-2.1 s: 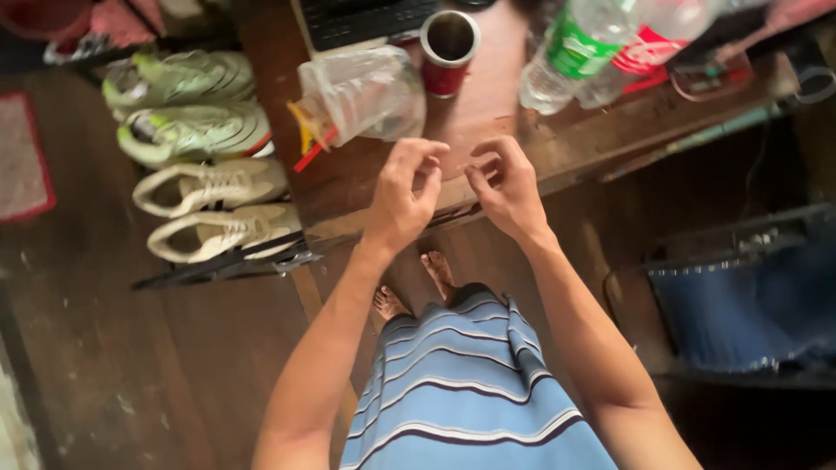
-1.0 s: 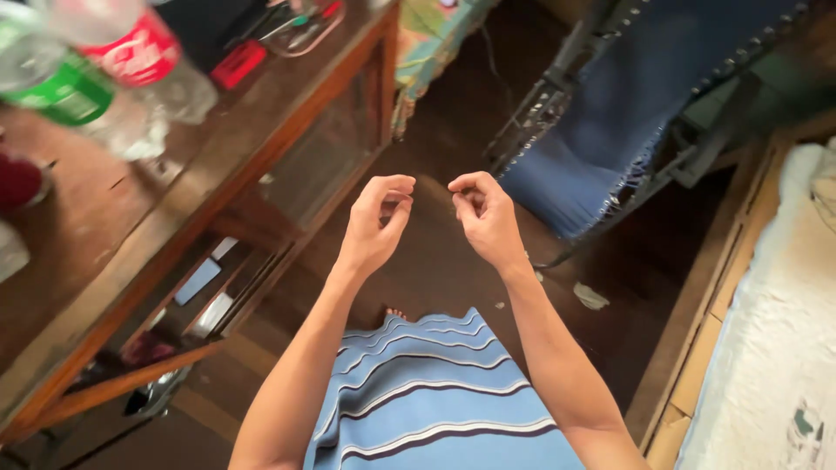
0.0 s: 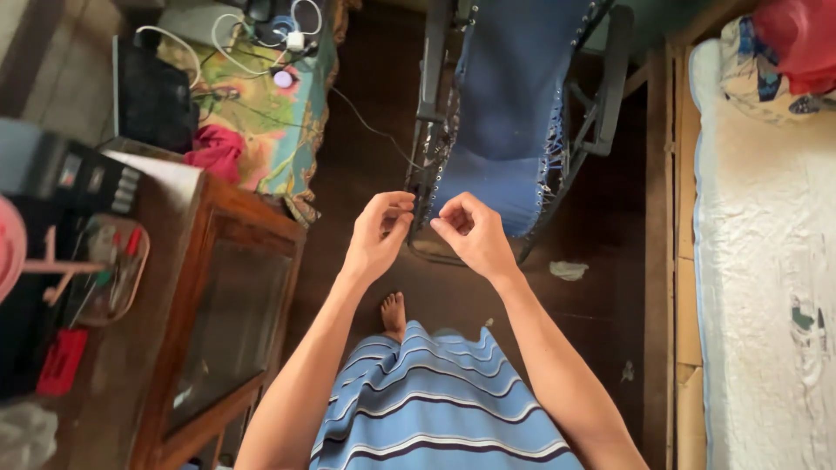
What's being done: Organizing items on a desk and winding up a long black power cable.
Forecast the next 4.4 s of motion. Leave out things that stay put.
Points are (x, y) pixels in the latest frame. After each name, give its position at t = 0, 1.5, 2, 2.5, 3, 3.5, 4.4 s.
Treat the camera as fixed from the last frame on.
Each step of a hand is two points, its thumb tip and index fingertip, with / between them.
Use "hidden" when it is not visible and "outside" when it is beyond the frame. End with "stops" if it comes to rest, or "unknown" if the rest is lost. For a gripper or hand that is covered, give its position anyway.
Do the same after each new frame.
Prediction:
black extension power cable: (421, 167) (421, 167) (421, 167) (433, 165) (436, 152) (411, 136) (385, 84)
left hand: (407, 216)/(410, 198) (428, 171)/(433, 156) (431, 170)/(434, 157) (429, 172)/(432, 160) (427, 161)/(429, 148) (412, 158)/(411, 135) (374, 111)/(370, 115)
right hand: (435, 221)/(444, 218) (443, 162)/(453, 157) (427, 163)/(446, 161) (431, 170)/(432, 172) (431, 164)/(434, 157) (409, 151)/(407, 147) (383, 112)/(370, 88)

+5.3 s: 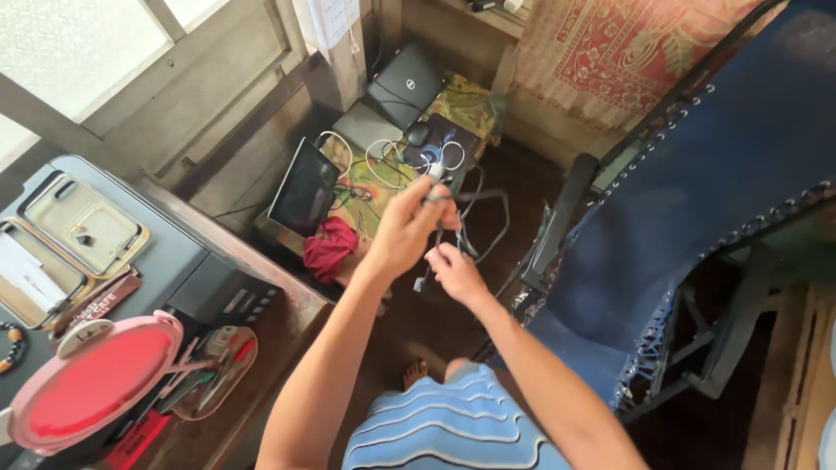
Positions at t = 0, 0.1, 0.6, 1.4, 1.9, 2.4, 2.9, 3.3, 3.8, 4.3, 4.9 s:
black extension power cable: (460, 222) (454, 214) (468, 141) (398, 72) (437, 72) (461, 77) (469, 86) (432, 117) (404, 129) (391, 149) (401, 131)
left hand: (443, 196)/(445, 203) (427, 181)/(431, 188) (459, 136)/(461, 165) (342, 57)/(339, 66) (366, 74)/(368, 75) (370, 99)/(377, 105) (423, 143)/(424, 130) (436, 167)/(424, 162) (398, 157)/(404, 164) (383, 130)/(397, 138) (389, 129)/(413, 138)
right hand: (430, 253)/(431, 258) (436, 241)/(438, 241) (414, 214)/(409, 202) (487, 115)/(490, 109) (528, 82)/(525, 84) (510, 76)/(510, 108) (462, 64)/(463, 96) (436, 63)/(434, 94) (425, 79)/(414, 92) (410, 183)/(401, 180) (405, 128)/(395, 70)

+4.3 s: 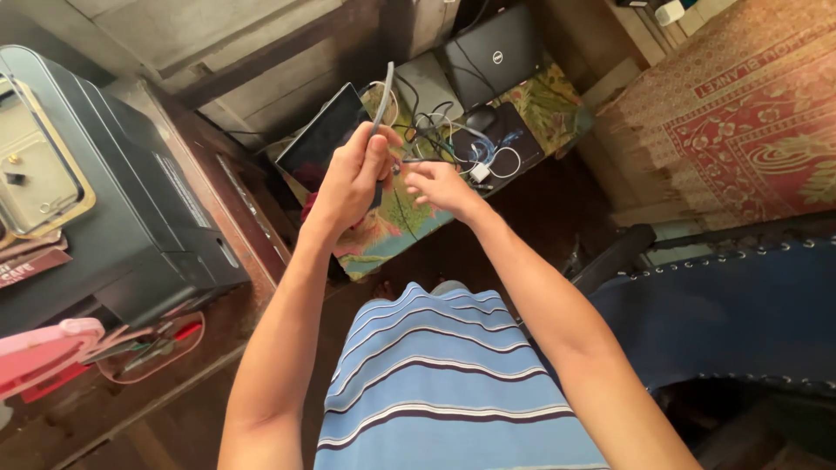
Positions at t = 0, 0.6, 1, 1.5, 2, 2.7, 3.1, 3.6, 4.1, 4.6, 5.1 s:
black extension power cable: (392, 146) (400, 146) (408, 123) (411, 112) (381, 101) (406, 108) (409, 97) (411, 90) (400, 82) (383, 95) (418, 96)
left hand: (381, 135)/(397, 145) (385, 141)/(410, 156) (396, 146)/(408, 160) (415, 111)/(436, 122) (377, 70)/(391, 91) (372, 78)/(390, 97) (377, 71)/(400, 80) (388, 84)/(409, 97) (380, 89)/(408, 88) (375, 70)/(394, 95) (418, 116)/(421, 153)
right hand: (408, 177)/(402, 168) (413, 132)/(425, 65) (440, 62)/(434, 59) (429, 30)/(417, 31) (410, 159)/(400, 145) (515, 57)/(505, 87) (515, 2)/(494, 50) (489, 0)/(463, 17) (488, 19)/(473, 42) (417, 132)/(423, 134) (431, 30)/outside

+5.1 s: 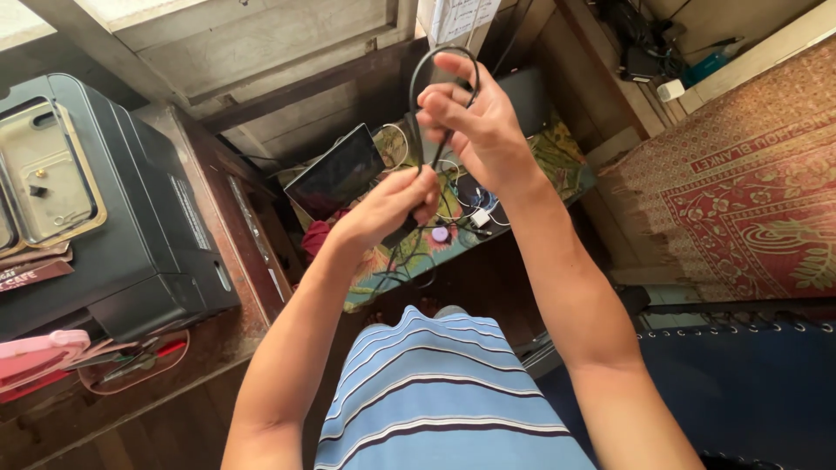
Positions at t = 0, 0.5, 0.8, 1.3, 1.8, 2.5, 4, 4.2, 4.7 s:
black extension power cable: (428, 150) (434, 167) (422, 153) (389, 143) (419, 160) (459, 140) (425, 160) (444, 149) (459, 148)
left hand: (427, 167)/(427, 200) (428, 182)/(422, 206) (417, 159)/(415, 184) (384, 113)/(394, 130) (390, 135)/(396, 155) (441, 174)/(443, 182) (381, 124)/(387, 151) (426, 152)/(416, 159) (437, 155)/(427, 164)
right hand: (445, 97)/(441, 62) (446, 93)/(444, 61) (460, 94)/(453, 52) (402, 246)/(408, 217) (519, 177)/(503, 188) (528, 92)/(498, 113) (544, 135)/(529, 147) (539, 133)/(513, 143) (537, 131)/(485, 154)

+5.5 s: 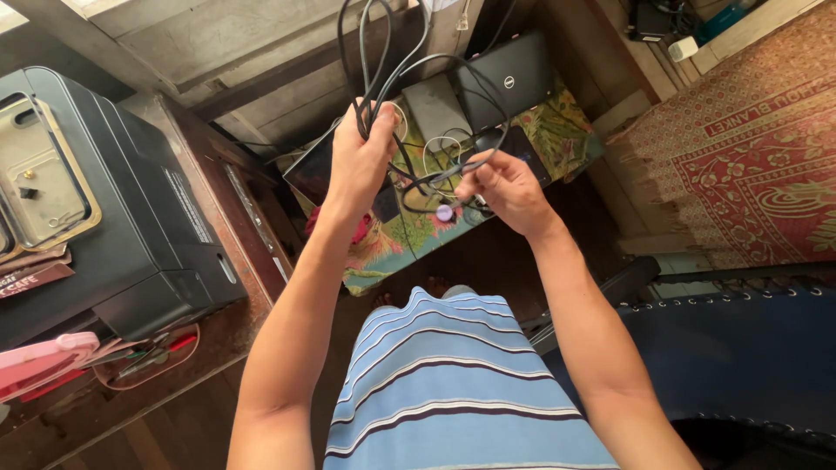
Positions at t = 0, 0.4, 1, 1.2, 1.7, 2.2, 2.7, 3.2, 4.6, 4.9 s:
black extension power cable: (418, 115) (422, 116) (421, 116) (415, 115) (418, 121) (445, 118) (459, 144) (422, 130) (408, 142) (416, 147)
left hand: (388, 108)/(391, 123) (390, 113)/(391, 128) (401, 101)/(405, 115) (393, 101)/(399, 114) (383, 98)/(399, 112) (413, 126)/(417, 141) (437, 204)/(432, 201) (405, 150)/(406, 158) (403, 139)/(417, 144) (409, 145)/(429, 164)
right hand: (486, 170)/(468, 168) (494, 152)/(491, 144) (435, 198)/(430, 191) (450, 180)/(441, 174) (475, 155)/(463, 151) (528, 110)/(519, 114) (528, 112)/(522, 111) (508, 147)/(507, 164) (470, 175)/(471, 165) (467, 159)/(474, 153)

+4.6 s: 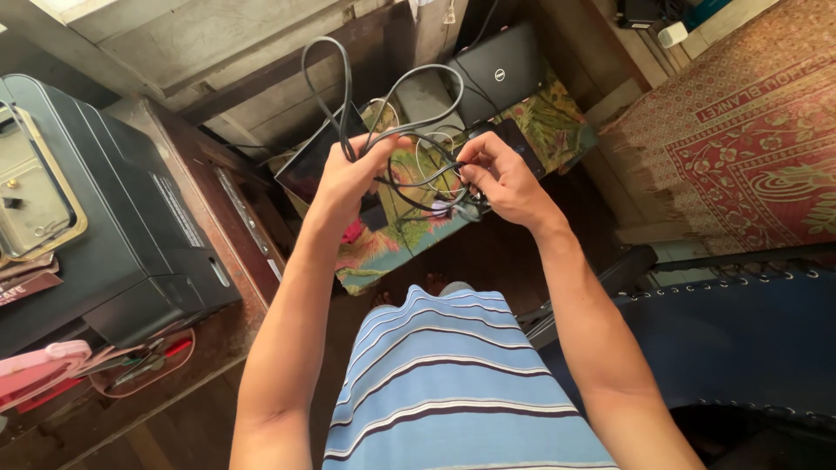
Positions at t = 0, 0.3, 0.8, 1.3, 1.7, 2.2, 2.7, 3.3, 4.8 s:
black extension power cable: (398, 141) (407, 145) (421, 153) (408, 150) (429, 171) (434, 172) (437, 168) (431, 176) (425, 159)
left hand: (393, 139)/(408, 142) (399, 144)/(420, 162) (437, 187)/(437, 189) (418, 169)/(414, 172) (426, 189)/(415, 174) (426, 202)/(424, 199) (429, 189)/(411, 179) (410, 189)/(398, 177) (400, 171)/(387, 185)
right hand: (463, 171)/(464, 162) (458, 155)/(465, 149) (452, 145)/(457, 144) (482, 149)/(458, 163) (481, 173)/(470, 192) (486, 156)/(487, 156) (501, 120)/(501, 118) (521, 113)/(544, 90) (601, 102)/(618, 95)

